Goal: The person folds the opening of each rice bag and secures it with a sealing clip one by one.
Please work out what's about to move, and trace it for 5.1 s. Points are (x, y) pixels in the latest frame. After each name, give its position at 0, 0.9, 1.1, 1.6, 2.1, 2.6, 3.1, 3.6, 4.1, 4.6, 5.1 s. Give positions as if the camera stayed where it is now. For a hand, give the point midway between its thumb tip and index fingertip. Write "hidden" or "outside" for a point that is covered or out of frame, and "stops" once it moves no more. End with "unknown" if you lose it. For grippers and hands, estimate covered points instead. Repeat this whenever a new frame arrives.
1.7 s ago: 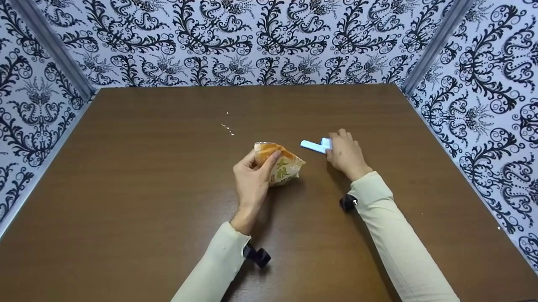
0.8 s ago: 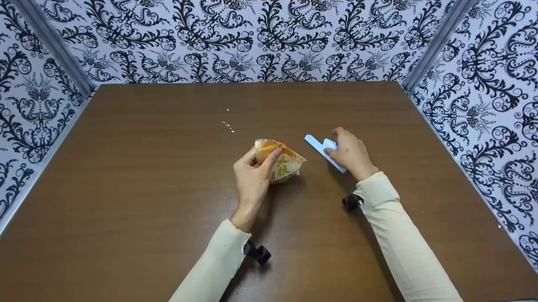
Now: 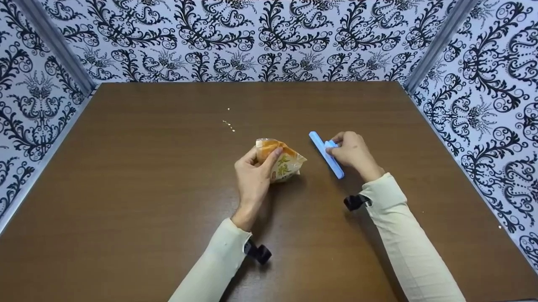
blue sealing clip: (327, 154) (330, 145) (328, 144) (327, 143) (325, 150) (323, 160) (322, 165) (322, 167) (322, 168) (321, 167) (319, 165)
right hand: (332, 149) (335, 144) (335, 146) (335, 144) (333, 152) (332, 161) (330, 166) stops

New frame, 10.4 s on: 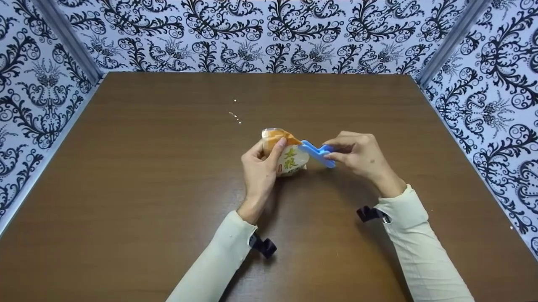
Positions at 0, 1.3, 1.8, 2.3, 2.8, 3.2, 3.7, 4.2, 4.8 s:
blue sealing clip: (318, 153) (313, 149) (312, 148) (312, 148) (312, 148) (311, 148) (309, 147) stops

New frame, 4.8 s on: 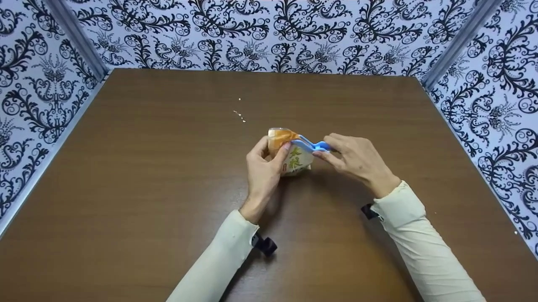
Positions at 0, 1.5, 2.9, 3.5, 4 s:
blue sealing clip: (311, 147) (309, 145) (304, 141) stops
right hand: (324, 157) (321, 153) (317, 150) stops

